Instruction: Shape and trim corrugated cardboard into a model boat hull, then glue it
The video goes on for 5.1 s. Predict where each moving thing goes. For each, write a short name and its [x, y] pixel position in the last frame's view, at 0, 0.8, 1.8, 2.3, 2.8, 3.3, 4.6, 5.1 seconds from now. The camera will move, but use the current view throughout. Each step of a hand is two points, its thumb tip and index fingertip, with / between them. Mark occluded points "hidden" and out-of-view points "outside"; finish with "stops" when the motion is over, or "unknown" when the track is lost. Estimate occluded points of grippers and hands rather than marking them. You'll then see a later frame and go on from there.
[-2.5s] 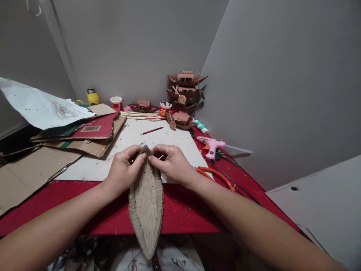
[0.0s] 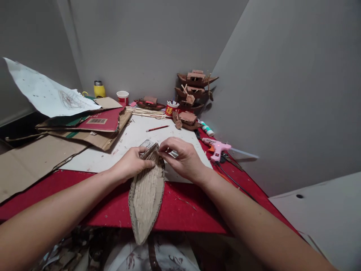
corrugated cardboard boat hull: [147, 192] [145, 195] [112, 204] [114, 206] [114, 208] [113, 211] [115, 212] [115, 215]
scissors with green and orange handles: [215, 176] [200, 175] [206, 174] [205, 172] [204, 170] [202, 173] [198, 174] [198, 176]
left hand: [158, 164]/[158, 157] [154, 169]/[155, 160] [132, 175]/[136, 167] [132, 175]/[137, 168] [132, 177]/[138, 170] [131, 179]/[139, 172] [134, 181]/[141, 175] [134, 181]/[142, 175]
right hand: [161, 151]/[161, 155] [211, 182]/[210, 181] [202, 186]/[211, 174] unknown

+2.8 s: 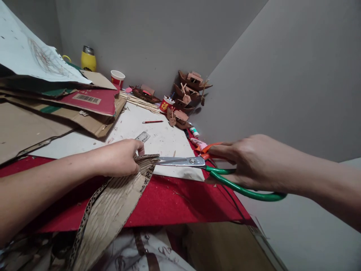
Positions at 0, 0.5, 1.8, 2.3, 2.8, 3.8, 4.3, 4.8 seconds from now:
corrugated cardboard boat hull: [112, 207] [111, 210] [113, 211] [114, 215] [114, 214] [128, 194] [147, 197] [162, 192]
scissors with green and orange handles: [209, 166] [205, 168] [204, 170] [204, 171] [202, 171] [200, 172] [216, 176] [216, 176]
left hand: [135, 170]/[140, 162] [134, 172]/[142, 165] [137, 174]/[143, 168] [137, 175]/[145, 168] [137, 175]/[147, 169] [151, 158]/[152, 151] [173, 161]/[168, 155] [171, 150]/[170, 147]
right hand: [210, 171]/[217, 165] [207, 175]/[216, 170] [205, 179]/[218, 172] [203, 182]/[214, 173] [204, 179]/[215, 173] [203, 179]/[206, 177] [179, 157]/[172, 148] [173, 149]/[176, 154]

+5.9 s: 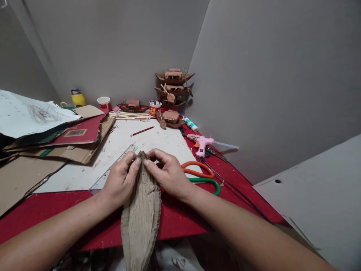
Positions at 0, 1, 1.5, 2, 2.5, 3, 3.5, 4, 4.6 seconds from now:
corrugated cardboard boat hull: [141, 213] [137, 223] [141, 219] [137, 212] [144, 219] [140, 208] [137, 209] [136, 195] [138, 192]
left hand: [140, 161]/[137, 171] [139, 163]/[136, 172] [138, 161]/[142, 165] [138, 154]/[141, 156] [140, 163]/[137, 171] [137, 159]/[137, 158] [139, 166]/[141, 168] [133, 154]/[135, 159] [144, 170]/[141, 173]
right hand: [145, 161]/[143, 164] [144, 165]/[143, 168] [141, 163]/[137, 169] [143, 166]/[136, 163] [145, 172]/[151, 179] [145, 166]/[146, 172] [146, 168]/[148, 174] [148, 162]/[144, 165] [146, 162]/[140, 160]

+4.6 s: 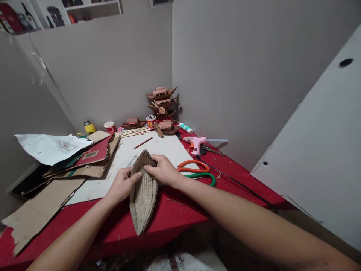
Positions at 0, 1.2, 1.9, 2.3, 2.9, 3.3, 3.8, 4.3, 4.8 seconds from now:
corrugated cardboard boat hull: [143, 192] [132, 172] [138, 177] [141, 171] [165, 138] [161, 145] [147, 176] [146, 194] [139, 167]
left hand: [144, 174]/[144, 177] [128, 162]/[129, 163] [136, 168]/[136, 164] [137, 166]/[138, 162] [197, 241]/[197, 204] [123, 240]/[128, 208] [85, 229]/[83, 239] [138, 171]/[138, 169] [132, 156]/[131, 157]
right hand: [146, 167]/[142, 167] [154, 171]/[160, 181] [145, 176]/[141, 174] [146, 165]/[146, 166] [167, 138]/[166, 139] [164, 143]/[163, 145] [148, 169]/[149, 171] [149, 182]/[147, 184] [150, 171]/[145, 168]

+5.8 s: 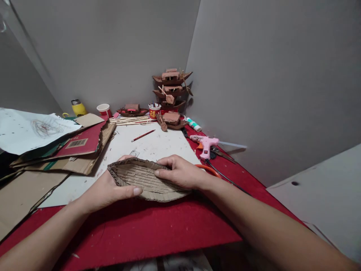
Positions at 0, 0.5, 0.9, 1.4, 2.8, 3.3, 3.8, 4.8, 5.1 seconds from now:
corrugated cardboard boat hull: [147, 180] [145, 175] [136, 162] [144, 190] [148, 223] [148, 223] [145, 156] [102, 147] [99, 147]
scissors with green and orange handles: [208, 171] [208, 171] [208, 171] [208, 171] [208, 171] [208, 171] [208, 171] [185, 180] [191, 188]
left hand: [142, 189]/[141, 163] [133, 174]/[135, 158] [130, 167]/[126, 153] [133, 168]/[134, 148] [156, 174]/[157, 184] [155, 174]/[160, 178] unknown
right hand: [155, 175]/[156, 180] [159, 165]/[153, 167] [160, 157]/[156, 154] [165, 164]/[166, 161] [157, 171]/[159, 177] [158, 169]/[158, 175] [172, 144]/[173, 143] [200, 190]/[192, 183] [198, 197]/[204, 197]

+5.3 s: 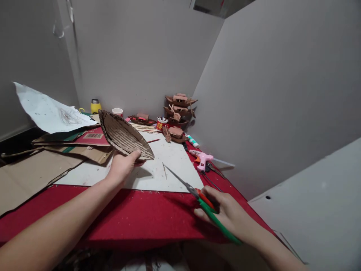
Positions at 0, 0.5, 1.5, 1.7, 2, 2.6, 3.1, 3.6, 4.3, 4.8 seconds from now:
corrugated cardboard boat hull: [124, 137] [126, 138] [130, 140] [130, 140] [130, 141] [131, 143] [130, 143] [129, 144] stops
scissors with green and orange handles: [197, 196] [190, 190] [184, 186] [184, 185] [183, 185] [183, 183] [179, 182] [179, 184] [176, 183] [176, 182]
left hand: [143, 151]/[140, 150] [144, 152]/[141, 151] [145, 155]/[142, 155] [146, 156]/[143, 155] [146, 156]/[143, 157] [147, 157]/[146, 158] [147, 158]/[146, 158] stops
right hand: [194, 206]/[206, 208] [185, 199]/[192, 200] [179, 195]/[189, 195] [179, 193]/[188, 190] [180, 193]/[187, 187] [179, 192]/[186, 184] [175, 190]/[183, 186] [174, 192]/[184, 192] [171, 190]/[181, 192] [169, 190]/[179, 187]

